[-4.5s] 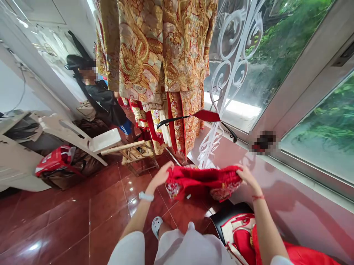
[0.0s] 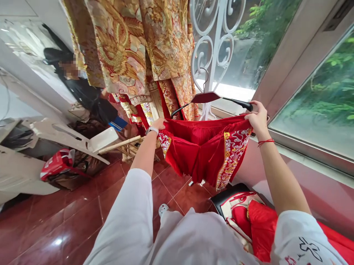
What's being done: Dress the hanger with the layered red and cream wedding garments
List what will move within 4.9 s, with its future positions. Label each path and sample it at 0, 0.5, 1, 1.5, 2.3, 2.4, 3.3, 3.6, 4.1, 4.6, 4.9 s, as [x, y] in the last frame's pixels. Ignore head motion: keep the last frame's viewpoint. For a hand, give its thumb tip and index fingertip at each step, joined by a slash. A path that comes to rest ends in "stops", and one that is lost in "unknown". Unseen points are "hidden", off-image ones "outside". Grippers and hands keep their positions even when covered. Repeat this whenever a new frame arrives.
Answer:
red embroidered skirt: [204, 149] [200, 150] [196, 155] [201, 158] [207, 149] [206, 150] [197, 140] [196, 138] [196, 141] [196, 145] [196, 146]
dark red clothes hanger: hidden [208, 99] [201, 101] [198, 102] [199, 102] [200, 103] [200, 100] stops
left hand: [168, 126]/[169, 122] [158, 126]/[162, 120] [175, 112]/[172, 113] [176, 111]/[177, 113] [174, 113]/[176, 113] [175, 113]/[177, 113] [181, 126]/[182, 113] [185, 137]/[184, 121] [192, 171]/[194, 165] [198, 175]/[199, 174] [198, 176]/[201, 175]

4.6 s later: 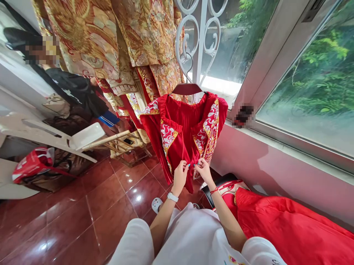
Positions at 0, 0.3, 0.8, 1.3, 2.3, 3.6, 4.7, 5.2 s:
left hand: [188, 165]/[188, 164] [187, 167]/[190, 165] [188, 169]/[190, 171] [191, 166]/[188, 173] [186, 132]/[185, 138] [182, 139]/[181, 136] [185, 162]/[183, 175] [184, 168]/[182, 181]
right hand: [194, 166]/[200, 165] [197, 167]/[201, 166] [196, 168]/[199, 167] [188, 170]/[191, 171] [186, 150]/[190, 155] [188, 161]/[184, 163] [216, 120]/[218, 120] [230, 98]/[231, 98]

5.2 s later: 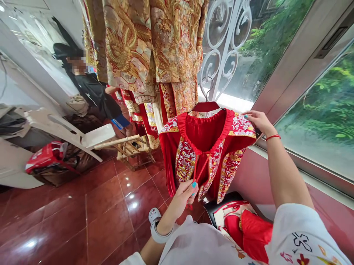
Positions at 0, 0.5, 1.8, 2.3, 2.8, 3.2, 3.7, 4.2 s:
red embroidered skirt: [204, 151] [198, 150] [196, 140] [194, 146] [195, 149] [191, 148] [197, 142] [202, 146]
left hand: [198, 183]/[192, 195] [201, 185]/[194, 196] [208, 173]/[203, 186] [184, 159]/[184, 161] unknown
right hand: [242, 117]/[243, 117] [237, 115]/[236, 116] [196, 141]/[198, 146] [192, 130]/[197, 131] [193, 133]/[202, 136] [196, 126]/[203, 131] [195, 135]/[203, 137] [193, 120]/[195, 121]

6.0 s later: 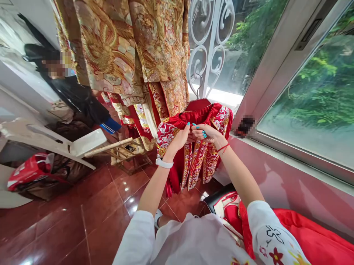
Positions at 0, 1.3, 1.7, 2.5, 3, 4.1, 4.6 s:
red embroidered skirt: [192, 147] [202, 142] [191, 146] [193, 148] [198, 144] [184, 145] [190, 144]
left hand: [194, 126]/[194, 136] [196, 122]/[193, 126] [198, 126]/[194, 130] [197, 128]/[197, 134] [200, 128]/[198, 133] [198, 132]/[196, 136] [192, 131]/[194, 134]
right hand: [189, 127]/[197, 128] [246, 103]/[246, 104] [222, 123]/[222, 112] [222, 129]/[220, 112] [240, 124]/[231, 114] [226, 130]/[225, 117] [217, 131]/[219, 121]

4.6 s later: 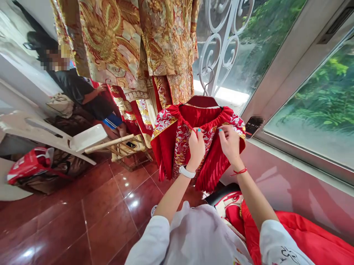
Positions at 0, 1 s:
left hand: [201, 132]/[203, 135] [208, 135]/[209, 143]

